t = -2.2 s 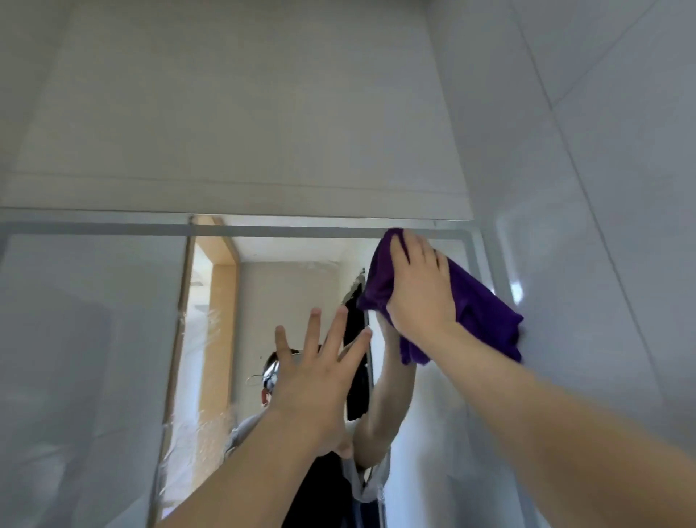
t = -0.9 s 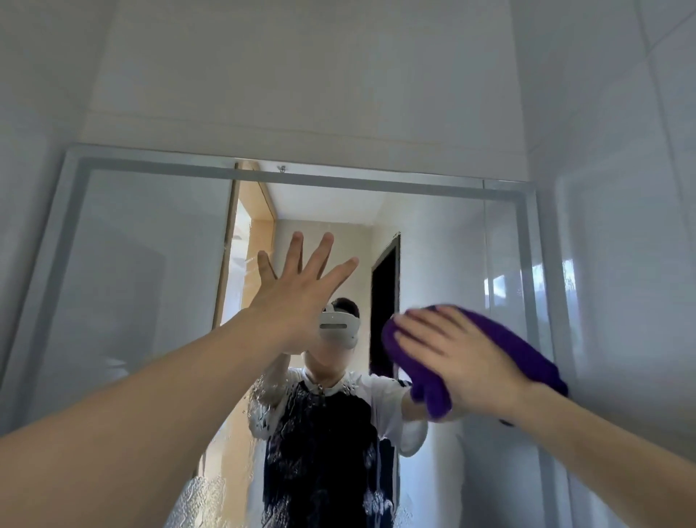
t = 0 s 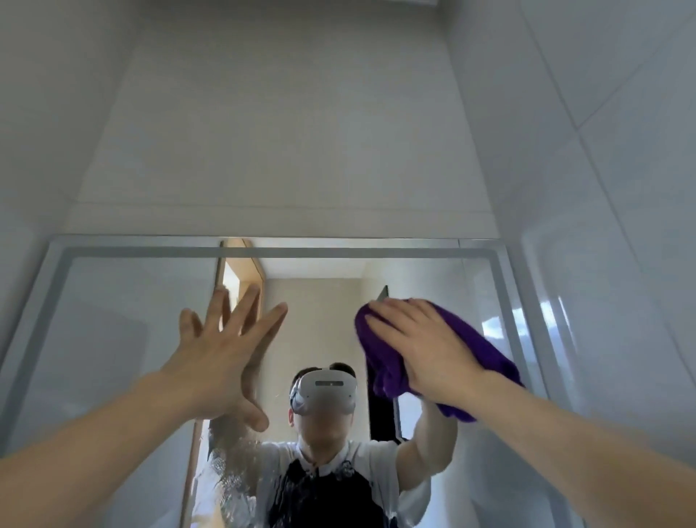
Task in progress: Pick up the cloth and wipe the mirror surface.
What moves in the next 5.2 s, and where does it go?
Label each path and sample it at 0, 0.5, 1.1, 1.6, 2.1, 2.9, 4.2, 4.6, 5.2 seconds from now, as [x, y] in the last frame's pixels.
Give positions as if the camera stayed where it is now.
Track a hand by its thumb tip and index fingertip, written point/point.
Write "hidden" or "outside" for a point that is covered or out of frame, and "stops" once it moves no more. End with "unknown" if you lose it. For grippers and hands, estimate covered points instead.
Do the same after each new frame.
purple cloth: [435, 354] [400, 305] [440, 349] [382, 468] [383, 344] [350, 407] [293, 329] [280, 492] [263, 302]
left hand: [279, 423]/[282, 295] [271, 428]/[278, 298] [266, 429]/[279, 302] [269, 428]/[278, 302] [267, 411]/[278, 298] [197, 413]/[208, 294] [125, 412]/[137, 281] [86, 438]/[105, 300] [90, 437]/[109, 299]
right hand: [394, 374]/[371, 319] [349, 304]/[342, 255] [398, 328]/[384, 298] [319, 505]/[290, 438] [337, 333]/[326, 296] [291, 432]/[259, 399] [228, 323]/[223, 293] outside [203, 287]/[210, 259]

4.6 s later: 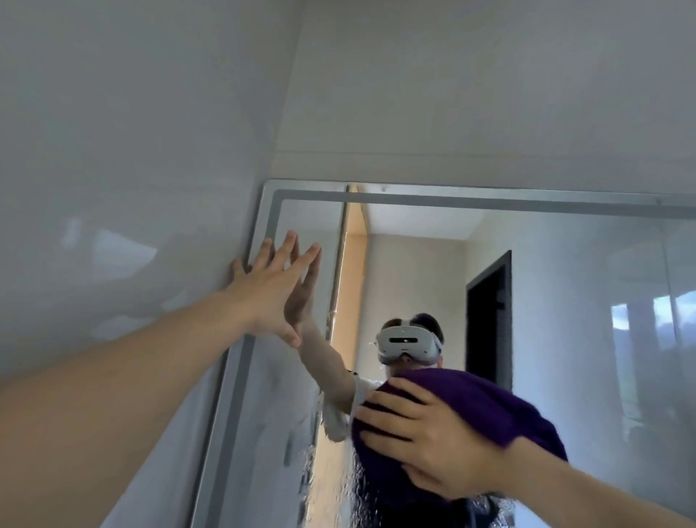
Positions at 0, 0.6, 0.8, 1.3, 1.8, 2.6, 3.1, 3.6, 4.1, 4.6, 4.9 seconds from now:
purple cloth: [465, 425] [444, 251] [413, 286] [453, 314] [397, 262] [340, 222] [343, 233] [331, 244] [425, 258] [393, 302] [382, 312]
left hand: [306, 346]/[314, 237] [305, 346]/[314, 237] [302, 348]/[314, 238] [304, 345]/[315, 238] [300, 345]/[311, 241] [256, 354]/[274, 254] [254, 356]/[274, 257] [258, 354]/[275, 259] [261, 354]/[278, 257] [239, 274]/[281, 244] [236, 257]/[298, 225]
right hand: [400, 458]/[366, 436] [390, 232]/[392, 206] [348, 285]/[342, 255] [392, 328]/[370, 304] [336, 251]/[334, 231] [280, 207]/[287, 195] [280, 244]/[278, 223] [271, 244]/[270, 225] [366, 225]/[375, 210] [331, 266]/[339, 243] [316, 286]/[322, 260]

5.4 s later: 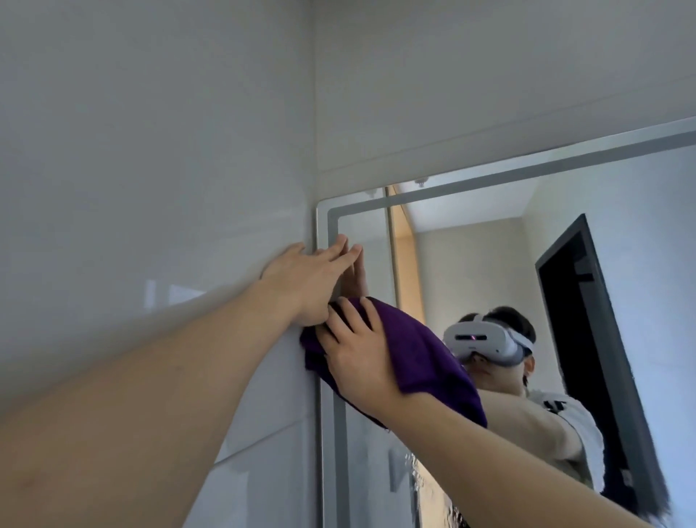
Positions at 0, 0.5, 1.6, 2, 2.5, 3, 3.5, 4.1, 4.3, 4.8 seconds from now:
purple cloth: [400, 359] [482, 384] [545, 400] [563, 440] outside outside outside outside outside outside
left hand: [322, 296]/[359, 239] [345, 318]/[360, 234] [370, 433]/[368, 330] [372, 437]/[370, 332] [374, 437]/[367, 328] [550, 441]/[573, 328] [604, 488]/[632, 360] [612, 498]/[635, 360] [667, 511]/[694, 380] outside
right hand: [330, 357]/[327, 329] [398, 395]/[389, 381] [468, 418]/[443, 389] [468, 416]/[460, 371] outside/[527, 484] outside/[592, 521] outside outside outside outside

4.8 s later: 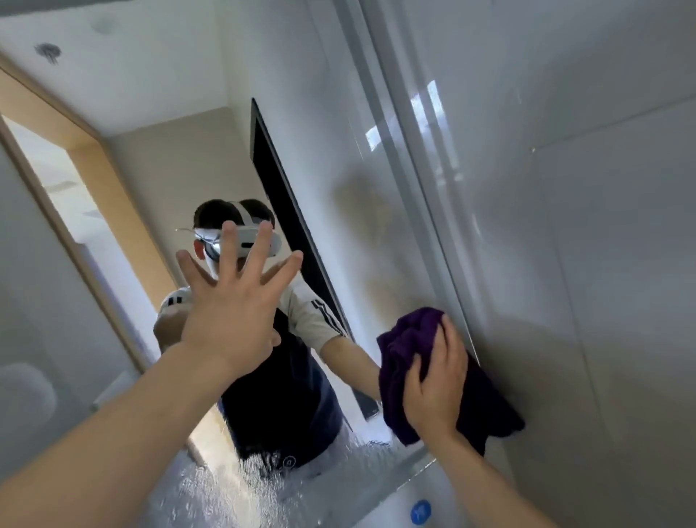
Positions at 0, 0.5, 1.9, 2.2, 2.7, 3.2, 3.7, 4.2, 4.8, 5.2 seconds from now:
purple cloth: [448, 383] [403, 396] [447, 442] [336, 484] [310, 464] [332, 505] [272, 500] [236, 480] outside [244, 424]
left hand: [283, 327]/[295, 243] [277, 328]/[295, 245] [264, 320]/[293, 244] [265, 324]/[291, 246] [192, 391]/[195, 297] [172, 414]/[172, 309] [170, 413]/[173, 308] [165, 416]/[173, 310] [1, 428]/[1, 321] [15, 418]/[15, 319]
right hand: [417, 355]/[434, 320] [355, 390]/[361, 344] [416, 419]/[440, 386] outside/[241, 524] [243, 512]/[219, 459] outside outside/[176, 503] outside/[136, 467] outside [185, 453]/[155, 399]

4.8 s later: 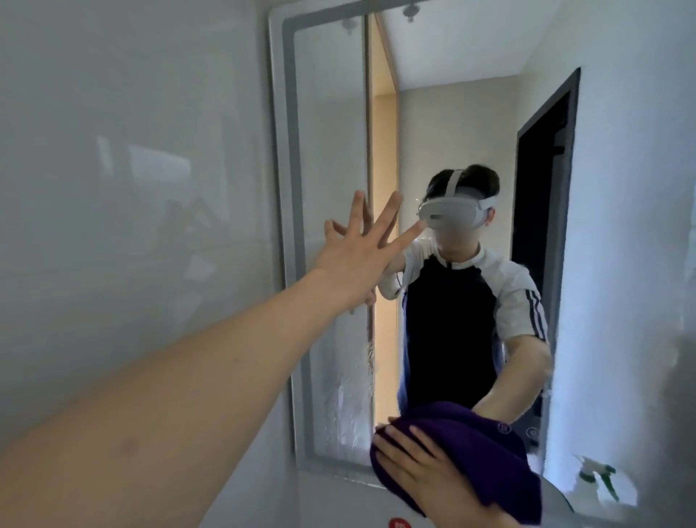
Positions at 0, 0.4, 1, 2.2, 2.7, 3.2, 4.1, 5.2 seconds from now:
purple cloth: [462, 457] [531, 376] [443, 465] [440, 439] [423, 453] [409, 465] [413, 315] [589, 379]
left hand: [377, 278]/[417, 211] [385, 276]/[419, 213] [379, 289]/[415, 211] [383, 299]/[420, 207] [390, 262]/[418, 217] [385, 273]/[421, 214] [315, 255]/[329, 181] [420, 336]/[455, 260]
right hand: [411, 484]/[382, 455] [466, 365]/[461, 313] [420, 508]/[377, 463] [389, 453]/[367, 429] unknown

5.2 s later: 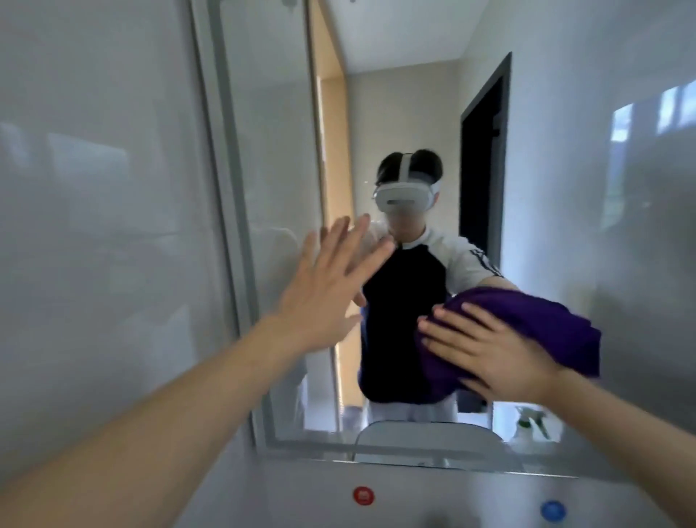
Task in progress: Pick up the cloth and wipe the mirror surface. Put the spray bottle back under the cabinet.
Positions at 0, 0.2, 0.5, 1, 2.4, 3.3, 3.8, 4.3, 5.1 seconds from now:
purple cloth: [511, 337] [626, 305] [587, 362] [674, 226] outside outside outside outside outside
left hand: [363, 314]/[390, 239] [442, 302]/[467, 216] [436, 305]/[471, 225] [435, 301]/[468, 226] outside outside outside outside outside
right hand: [461, 374]/[430, 330] [552, 291]/[564, 246] [514, 346]/[534, 302] [601, 226]/[587, 180] outside outside outside outside outside

